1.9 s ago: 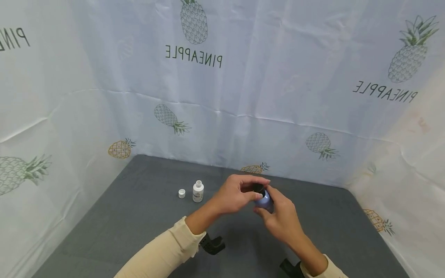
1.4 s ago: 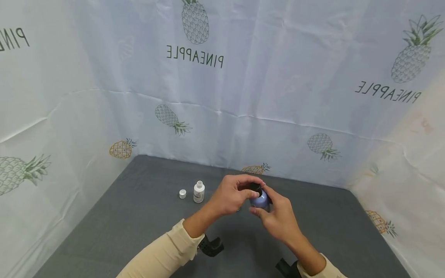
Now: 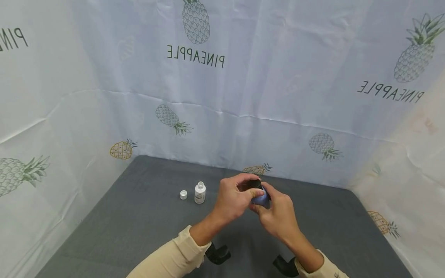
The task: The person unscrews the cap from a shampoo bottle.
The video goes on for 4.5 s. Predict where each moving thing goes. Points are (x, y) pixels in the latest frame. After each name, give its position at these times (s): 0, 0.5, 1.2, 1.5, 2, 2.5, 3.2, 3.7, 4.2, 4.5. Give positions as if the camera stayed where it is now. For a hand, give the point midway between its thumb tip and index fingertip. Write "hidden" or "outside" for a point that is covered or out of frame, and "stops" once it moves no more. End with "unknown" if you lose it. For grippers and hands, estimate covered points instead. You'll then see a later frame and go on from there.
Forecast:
blue shampoo bottle: (262, 199) (262, 199) (259, 202) (260, 202) (260, 203) (260, 205) (260, 206) stops
black bottle cap: (256, 185) (254, 186) (252, 189) (253, 191) (251, 192) (252, 194) (251, 196) stops
left hand: (264, 187) (261, 186) (260, 192) (260, 191) (258, 196) (257, 195) (257, 199) stops
right hand: (254, 197) (255, 197) (252, 203) (254, 201) (253, 203) (254, 203) (252, 208) stops

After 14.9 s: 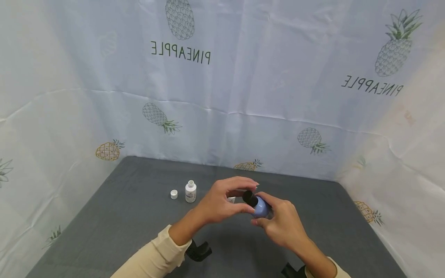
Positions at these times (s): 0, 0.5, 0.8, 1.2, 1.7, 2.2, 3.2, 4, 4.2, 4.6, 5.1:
blue shampoo bottle: (261, 208) (263, 208) (262, 208) (263, 208) (265, 208) (267, 207) (273, 204) (276, 201) stops
black bottle cap: (250, 198) (251, 199) (251, 199) (252, 199) (254, 197) (255, 193) (253, 191) (252, 193) (252, 193) (249, 189) (250, 188)
left hand: (256, 203) (256, 203) (255, 203) (257, 202) (258, 201) (257, 197) (256, 196) (253, 199) (257, 197) (257, 192) (257, 191)
right hand: (252, 209) (254, 210) (254, 209) (255, 210) (258, 210) (260, 210) (267, 207) (272, 203) (272, 202) stops

